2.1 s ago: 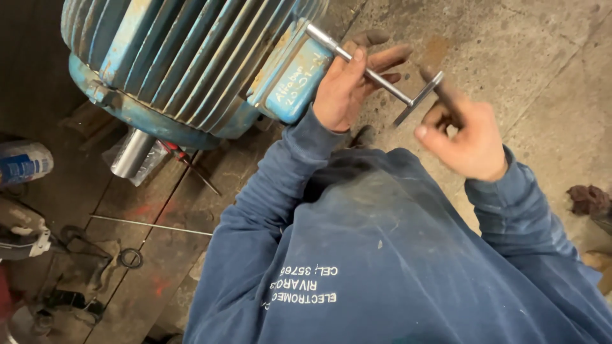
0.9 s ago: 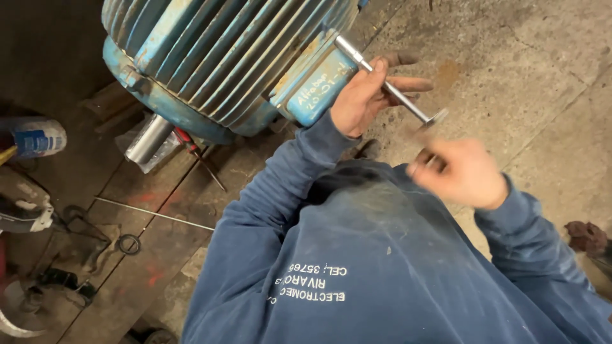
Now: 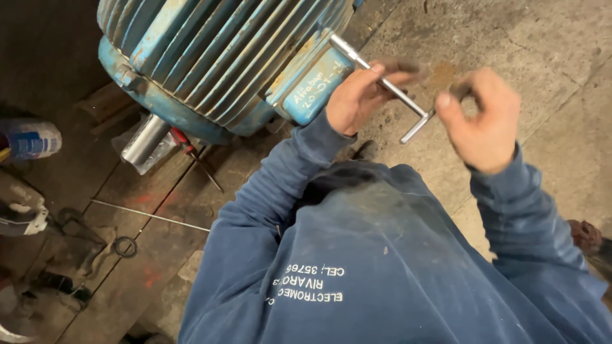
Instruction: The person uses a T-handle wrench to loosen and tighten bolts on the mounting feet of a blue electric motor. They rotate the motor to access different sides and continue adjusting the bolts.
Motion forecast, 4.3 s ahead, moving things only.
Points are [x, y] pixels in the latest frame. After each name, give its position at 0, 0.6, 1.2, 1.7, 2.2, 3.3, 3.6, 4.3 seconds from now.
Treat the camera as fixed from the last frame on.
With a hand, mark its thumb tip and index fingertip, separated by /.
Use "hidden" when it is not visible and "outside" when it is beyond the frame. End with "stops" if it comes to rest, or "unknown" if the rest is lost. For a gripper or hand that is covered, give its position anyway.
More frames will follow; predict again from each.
chrome T-handle socket wrench: [386, 83] [389, 83] [396, 102] [375, 123] [377, 123] [377, 125] [374, 124] [377, 120]
left hand: [379, 67]/[411, 65] [383, 63]/[413, 76] [379, 72]/[417, 63] [392, 115]/[401, 122] [393, 123]/[399, 123] [394, 121]/[399, 124] [387, 119]/[395, 124] [391, 108]/[394, 112]
right hand: [445, 96]/[453, 94] [390, 113]/[420, 93] [408, 121]/[423, 120] [338, 35]/[353, 35] [336, 36]/[351, 30] [337, 48]/[343, 42] [333, 41]/[331, 41] [421, 110]/[419, 116]

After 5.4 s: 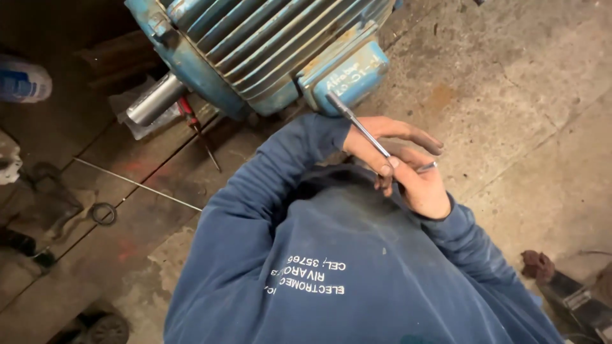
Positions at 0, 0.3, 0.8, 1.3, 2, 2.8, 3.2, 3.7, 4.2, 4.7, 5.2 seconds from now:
chrome T-handle socket wrench: [371, 140] [361, 121] [349, 120] [365, 137] [364, 144] [357, 147] [351, 152] [351, 142] [357, 154] [353, 154] [347, 161]
left hand: [392, 172]/[438, 143] [377, 147]/[427, 105] [355, 140]/[413, 112] [366, 118]/[409, 129] [359, 122]/[404, 139] [350, 122]/[399, 146] [348, 127]/[397, 150] [349, 128]/[397, 152] [351, 125]/[400, 150] [347, 131]/[393, 151] [344, 136]/[393, 156]
right hand: [396, 159]/[382, 158] [385, 145]/[370, 137] [372, 146]/[361, 142] [382, 180]/[407, 135] [391, 186]/[410, 170] [380, 206]/[386, 180] [381, 208]/[387, 179] [364, 247]/[362, 226] [357, 252]/[349, 224] [377, 221]/[384, 205] [393, 231]/[399, 204]

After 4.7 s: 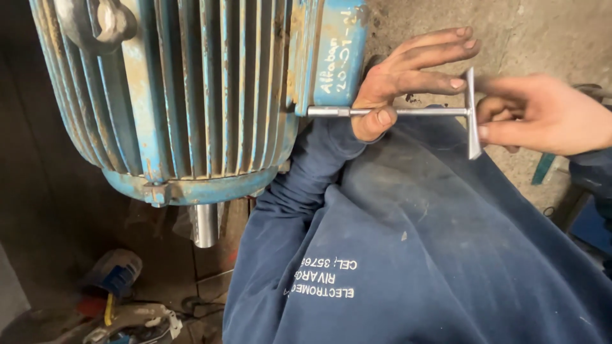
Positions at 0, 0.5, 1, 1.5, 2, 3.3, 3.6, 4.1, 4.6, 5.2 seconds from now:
chrome T-handle socket wrench: [404, 112] [402, 123] [403, 120] [405, 105] hidden hidden [412, 61] [409, 72] [398, 74] [379, 134]
blue terminal box cover: [336, 55] [336, 55] [336, 55] [336, 55] [336, 55] [336, 55] [322, 35] [338, 11] [328, 49] [359, 61]
left hand: [390, 114]/[456, 84] [393, 123]/[461, 89] [389, 126]/[460, 90] [424, 112]/[482, 91] [434, 79]/[448, 60] [410, 29]/[399, 36] [433, 30]/[434, 26] [435, 20]/outside [403, 76]/[401, 68] [373, 108]/[325, 104]
right hand: [479, 145]/[470, 121] [505, 141]/[486, 107] [505, 180]/[479, 158] [550, 179]/[505, 162] [337, 112]/[344, 106] [336, 93]/[316, 77] outside outside [359, 62]/outside [366, 69]/outside

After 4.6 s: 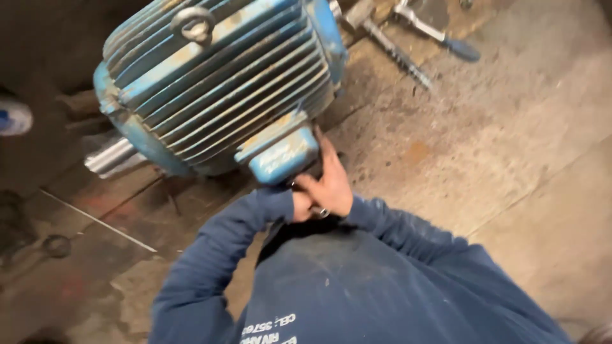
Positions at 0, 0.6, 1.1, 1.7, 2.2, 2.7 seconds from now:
chrome T-handle socket wrench: [320, 211] [271, 228] [346, 204] [364, 174] [372, 28] hidden
blue terminal box cover: [282, 155] [284, 176] [405, 172] [377, 67] [381, 70] [381, 70]
left hand: [321, 215]/[325, 211] [282, 210]/[263, 180] [361, 186]/[354, 164] [364, 156]/[365, 156] [372, 51]/[361, 32] unknown
right hand: [298, 179]/[316, 132] [298, 187]/[321, 148] [416, 167]/[424, 164] [389, 75]/[378, 63] [417, 97]/[412, 85] [473, 79]/[467, 70]

